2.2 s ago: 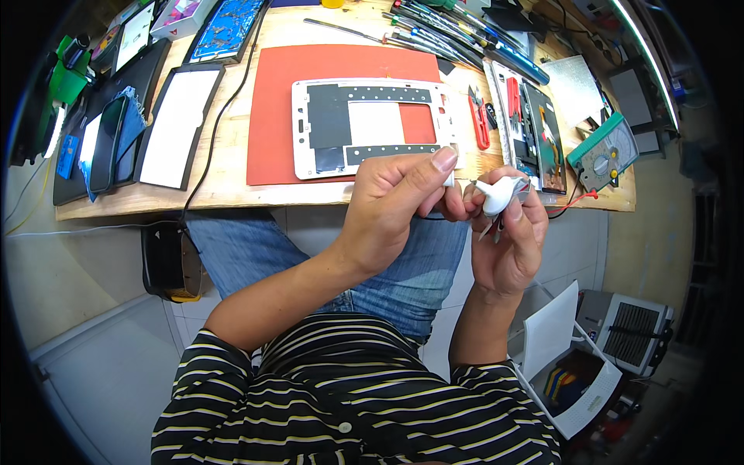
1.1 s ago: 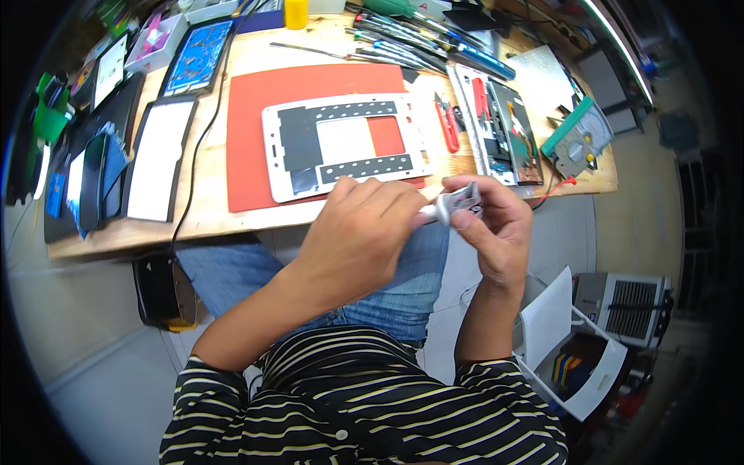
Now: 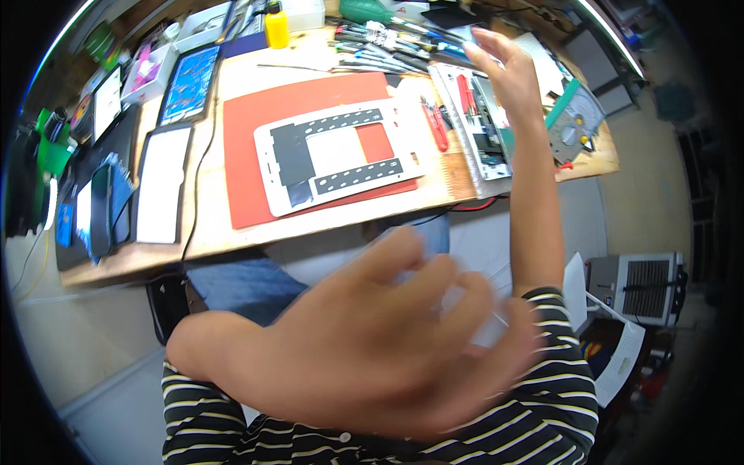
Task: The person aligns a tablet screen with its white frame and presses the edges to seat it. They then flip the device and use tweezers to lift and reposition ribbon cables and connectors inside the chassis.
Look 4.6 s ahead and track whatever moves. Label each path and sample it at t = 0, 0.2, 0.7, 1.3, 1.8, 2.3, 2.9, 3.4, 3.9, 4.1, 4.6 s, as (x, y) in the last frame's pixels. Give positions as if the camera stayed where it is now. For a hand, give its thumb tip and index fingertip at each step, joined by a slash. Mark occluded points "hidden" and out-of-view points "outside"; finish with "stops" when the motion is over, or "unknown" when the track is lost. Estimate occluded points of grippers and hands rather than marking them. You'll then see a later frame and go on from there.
tablet screen with ribbon cable: (493, 114) (504, 111) (507, 116) (513, 122) (509, 137) (517, 134) (545, 147) (563, 152) stops
left hand: (462, 349)/(481, 313) (405, 325)/(412, 279) (398, 314)/(400, 262) (474, 236)/(470, 197) (499, 156)/(492, 139) (471, 146)/(470, 113) (475, 210)/(502, 160) (476, 229)/(495, 169) (466, 224)/(489, 210) (458, 218)/(487, 204) (459, 214)/(473, 208)
right hand: (465, 50)/(472, 32) (504, 129)/(525, 119) (492, 147)/(530, 137) (503, 146)/(531, 143) (484, 180)/(533, 156) (578, 208)/(530, 153) (596, 232)/(530, 122) (581, 249)/(498, 110) (579, 257)/(501, 108) (572, 263)/(499, 105) (549, 259)/(498, 106)

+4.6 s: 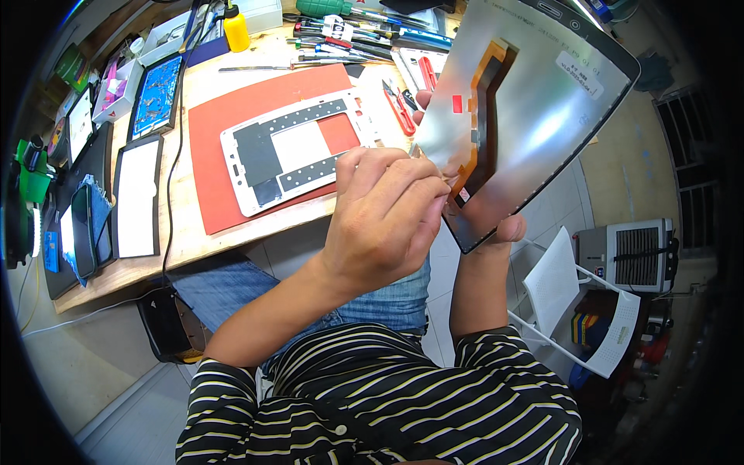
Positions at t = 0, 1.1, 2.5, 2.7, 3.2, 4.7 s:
tablet screen with ribbon cable: (520, 119) (497, 113) (471, 130) (462, 133) (459, 130) (512, 76)
white tablet frame: (299, 149) (299, 149) (299, 149) (299, 149) (299, 149) (299, 100)
left hand: (427, 197)/(439, 188) (454, 162)/(438, 80) (411, 177)/(419, 126) (406, 170)/(416, 146) (408, 175)/(409, 159) (302, 154)/(212, 5)
right hand: (521, 234)/(460, 83) (575, 209)/(468, 89) unknown

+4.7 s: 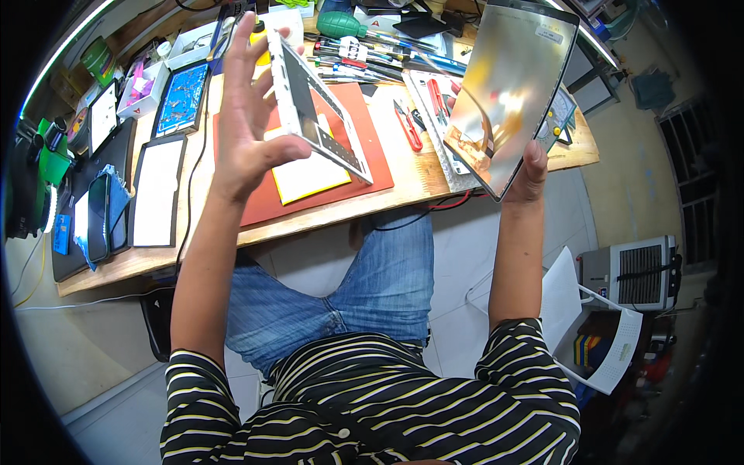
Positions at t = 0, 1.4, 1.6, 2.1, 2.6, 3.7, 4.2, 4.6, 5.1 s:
tablet screen with ribbon cable: (509, 95) (471, 52) (457, 69) (440, 83) (438, 89) (487, 62) (436, 68) (381, 81) (365, 99)
white tablet frame: (320, 113) (275, 165) (271, 165) (284, 170) (305, 165) (287, 168) (269, 129) (286, 117) (293, 109)
left hand: (323, 155)/(246, 19) (167, 199)/(257, 36) (177, 223)/(289, 14) (254, 297)/(337, 21) (291, 273)/(331, 32) (244, 223)/(263, 63) (191, 151)/(233, 53) (201, 116)/(253, 42) (207, 97)/(264, 37)
right hand: (528, 147)/(483, 80) (498, 128)/(458, 44) (523, 138)/(442, 75) (510, 145)/(419, 101) (501, 134)/(422, 99) (515, 110)/(462, 55) (465, 159)/(424, 60) (397, 157)/(373, 65) (380, 152)/(368, 66)

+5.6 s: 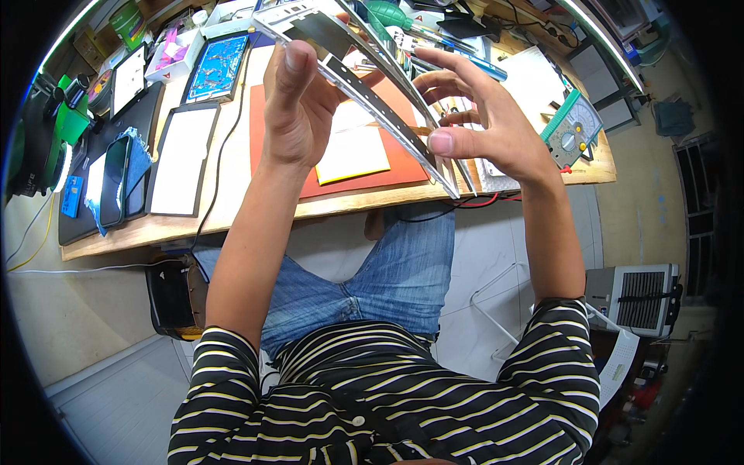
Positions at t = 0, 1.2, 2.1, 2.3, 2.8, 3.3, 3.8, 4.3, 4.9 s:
tablet screen with ribbon cable: (407, 87) (373, 88) (368, 89) (370, 91) (371, 92) (370, 91) (366, 90) (374, 91) (423, 70)
white tablet frame: (366, 91) (361, 98) (357, 97) (359, 100) (360, 101) (359, 99) (354, 100) (370, 94) (419, 78)
left hand: (286, 51)/(341, 15) (331, 81)/(317, 8) (344, 99)/outside (342, 103)/outside (346, 101)/outside (344, 101)/outside (339, 84)/outside (352, 38)/outside outside
right hand: (428, 143)/(419, 57) (401, 183)/(398, 70) (395, 192)/(391, 77) (397, 195)/(390, 78) (398, 197)/(390, 80) (396, 197)/(389, 77) (397, 192)/(385, 75) (405, 168)/(390, 71) (451, 104)/(417, 63)

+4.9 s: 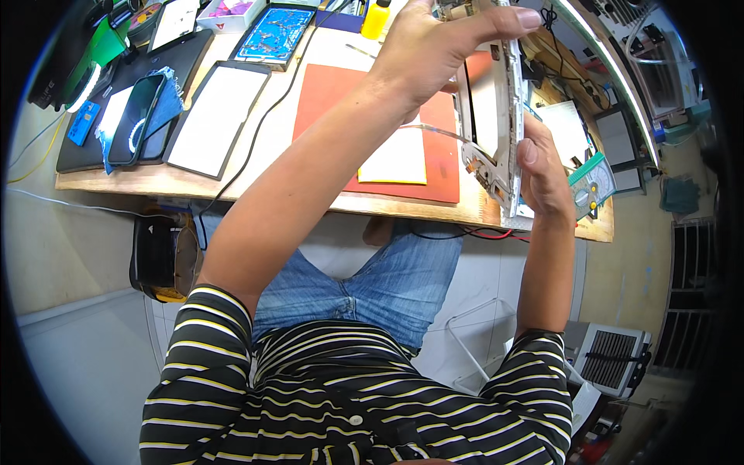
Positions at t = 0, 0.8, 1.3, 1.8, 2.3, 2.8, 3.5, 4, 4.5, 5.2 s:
tablet screen with ribbon cable: (494, 105) (458, 96) (395, 88) (404, 89) (428, 123) (426, 140) (430, 147) (432, 149) (431, 149) (412, 148)
white tablet frame: (488, 110) (453, 97) (392, 91) (401, 92) (428, 125) (426, 142) (430, 149) (432, 151) (432, 151) (412, 148)
left hand: (525, 19)/(495, 13) (436, 6)/(435, 2) (270, 38)/outside (305, 47)/outside (347, 80)/(366, 69) (356, 112)/(372, 100) (376, 146)/(380, 105) (337, 106)/(372, 119) (366, 128)/(378, 113) (347, 141)/(349, 106)
right hand: (515, 145)/(478, 93) (474, 143)/(460, 75) (517, 144)/(457, 131) (483, 168)/(451, 144) (495, 183)/(484, 153) (488, 201)/(482, 170) (490, 204)/(486, 172) (497, 203)/(490, 173) (497, 201)/(490, 172) (475, 187)/(483, 156)

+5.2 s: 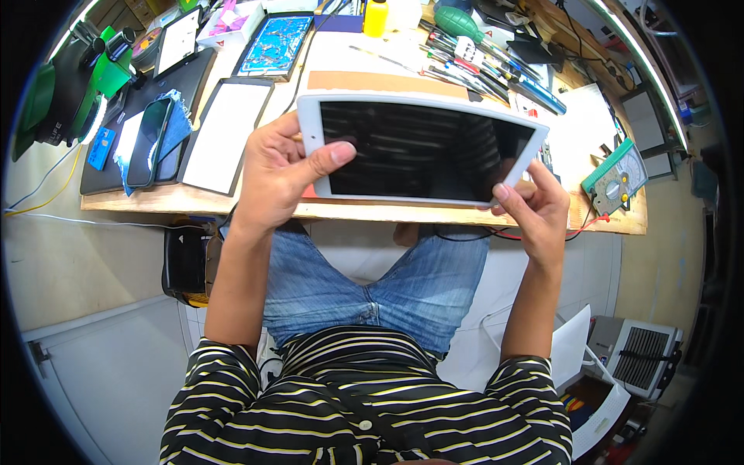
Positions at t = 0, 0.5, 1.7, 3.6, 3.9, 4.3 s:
tablet screen with ribbon cable: (421, 151) (295, 64) (348, 75) (389, 119) (391, 106) (397, 150)
white tablet frame: (421, 151) (295, 66) (348, 78) (388, 121) (391, 104) (394, 160)
white battery with yellow edges: (398, 166) (398, 166) (522, 160) (507, 180) stops
left hand: (346, 151)/(348, 113) (209, 100)/(212, 82) (274, 90)/(271, 74) (308, 98)/(318, 93) (316, 106)/(316, 93) (309, 180)/(330, 148)
right hand: (495, 187)/(502, 152) (425, 145)/(451, 108) (524, 146)/(527, 149) (475, 146)/(469, 101) (465, 141)/(471, 104) (459, 168)/(466, 147)

